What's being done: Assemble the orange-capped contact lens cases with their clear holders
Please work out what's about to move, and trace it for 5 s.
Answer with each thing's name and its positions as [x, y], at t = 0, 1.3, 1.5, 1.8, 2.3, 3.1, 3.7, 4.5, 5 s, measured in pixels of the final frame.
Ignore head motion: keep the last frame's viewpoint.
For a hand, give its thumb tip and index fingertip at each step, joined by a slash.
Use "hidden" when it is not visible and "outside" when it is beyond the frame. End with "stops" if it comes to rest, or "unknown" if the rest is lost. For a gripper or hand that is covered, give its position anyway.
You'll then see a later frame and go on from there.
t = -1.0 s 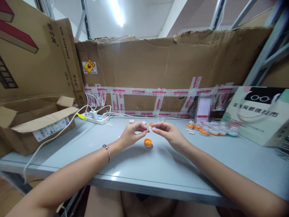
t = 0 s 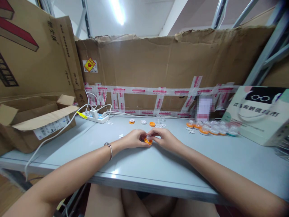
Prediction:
orange case base: [148, 142] [147, 142] [147, 140] [147, 137] [148, 136] [149, 133] [149, 131] stops
white round lens holder insert: [149, 138] [148, 138] [147, 136] [148, 134] [149, 133] [150, 130] [149, 129] hidden hidden
clear plastic case cover: [158, 122] [157, 118] [157, 117] [152, 118] [151, 126] [150, 128] [149, 126] stops
left hand: [151, 146]/[148, 142] [149, 146]/[147, 141] [150, 145]/[147, 140] [150, 143]/[149, 137] [151, 141]/[152, 137] [151, 138]/[154, 134] [152, 135]/[153, 133] stops
right hand: [150, 138]/[146, 138] [155, 120]/[159, 117] [156, 120]/[157, 116] [151, 121]/[151, 117] [151, 130]/[149, 126] [150, 131]/[151, 129] [151, 125]/[152, 124] [149, 125]/[149, 123] [148, 128]/[148, 126]

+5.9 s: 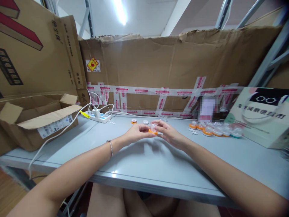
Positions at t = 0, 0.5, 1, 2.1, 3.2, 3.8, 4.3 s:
orange case base: [153, 131] [153, 133] [152, 133] [152, 134] [199, 130] [198, 132] hidden
clear plastic case cover: [154, 127] [154, 128] [154, 129] [154, 130] [199, 126] [199, 127] hidden
left hand: [156, 136]/[156, 134] [155, 136]/[156, 134] [155, 138]/[156, 134] [155, 138]/[156, 136] [156, 140]/[156, 134] [153, 136]/[153, 133] [116, 121]/[117, 121]
right hand: [154, 127]/[151, 124] [154, 128]/[151, 124] [153, 129]/[151, 128] [170, 135]/[170, 130] [195, 127]/[196, 124] [193, 125]/[196, 121] [171, 120]/[170, 119]

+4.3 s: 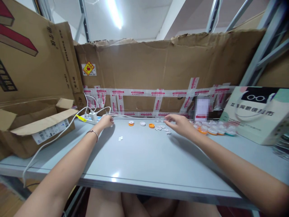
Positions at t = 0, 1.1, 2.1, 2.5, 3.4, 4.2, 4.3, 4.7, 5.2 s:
white disc with center hole: [131, 122] [131, 122] [131, 122] [131, 122] [145, 124] [148, 144] stops
tiny white plastic piece: hidden hidden [145, 141] [131, 141] stops
left hand: [113, 124]/[114, 124] [124, 133]/[126, 133] [143, 140]/[145, 140] [132, 139]/[133, 140] [143, 132]/[144, 124] [123, 132]/[124, 130] [111, 134]/[112, 133] [106, 140]/[107, 139] [110, 134]/[110, 135]
right hand: [166, 121]/[165, 121] [153, 141]/[153, 140] [146, 147]/[147, 145] [147, 147]/[147, 145] [151, 151]/[151, 139] [150, 151]/[151, 141] [150, 150]/[150, 142] [148, 148]/[148, 143] [147, 147]/[147, 144]

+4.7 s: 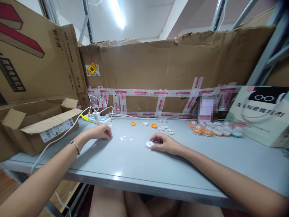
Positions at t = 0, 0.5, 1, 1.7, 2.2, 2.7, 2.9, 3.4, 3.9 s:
left hand: [109, 139]/[110, 138] [113, 133]/[113, 134] [147, 141]/[148, 142] [148, 143]/[148, 145] [147, 142]/[149, 145] [146, 144]/[149, 145] stops

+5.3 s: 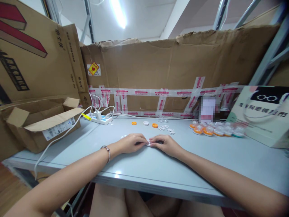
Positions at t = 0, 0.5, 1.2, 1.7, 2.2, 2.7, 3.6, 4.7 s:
tiny white lens basket: hidden hidden [122, 138] [122, 138] [124, 143] [131, 143] [146, 143] [149, 136]
left hand: [145, 144]/[150, 145] [143, 146]/[150, 147] [125, 131]/[127, 132] [122, 139]/[124, 137] [122, 137]/[124, 137] [125, 138]/[125, 138] [146, 143]/[147, 145] [146, 137]/[147, 137]
right hand: [150, 145]/[148, 144] [150, 146]/[148, 147] [151, 145]/[150, 142] [150, 145]/[149, 141] [150, 146]/[148, 140] [149, 146]/[146, 140] [149, 147]/[146, 143] [151, 138]/[149, 136]

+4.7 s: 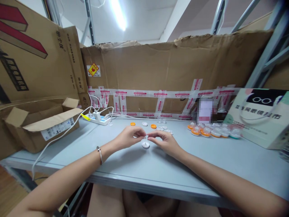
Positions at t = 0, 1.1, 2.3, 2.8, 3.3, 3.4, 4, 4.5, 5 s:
white disc with center hole: [145, 145] [146, 146] [145, 145] [148, 145] [150, 140] [150, 139] stops
tiny white lens basket: [146, 137] [146, 144] hidden hidden hidden hidden hidden hidden hidden
white round cap: [144, 124] [144, 124] [144, 124] [144, 124] [145, 123] [145, 123] [139, 130] [140, 131] [141, 131]
orange case base: [154, 127] [154, 127] [154, 127] [154, 127] [154, 127] [154, 127] [154, 127] [153, 126] [148, 125]
left hand: [144, 137]/[145, 138] [147, 151]/[147, 144] [138, 142]/[138, 136] [135, 125]/[135, 121] [146, 125]/[146, 120] [147, 125]/[147, 122] [142, 133]/[144, 131] [155, 128]/[155, 123] [148, 126]/[152, 123]
right hand: [149, 139]/[147, 136] [150, 146]/[146, 147] [148, 149]/[147, 140] [147, 149]/[147, 144] [149, 145]/[149, 137] [149, 145]/[149, 136] [149, 143]/[147, 135] stops

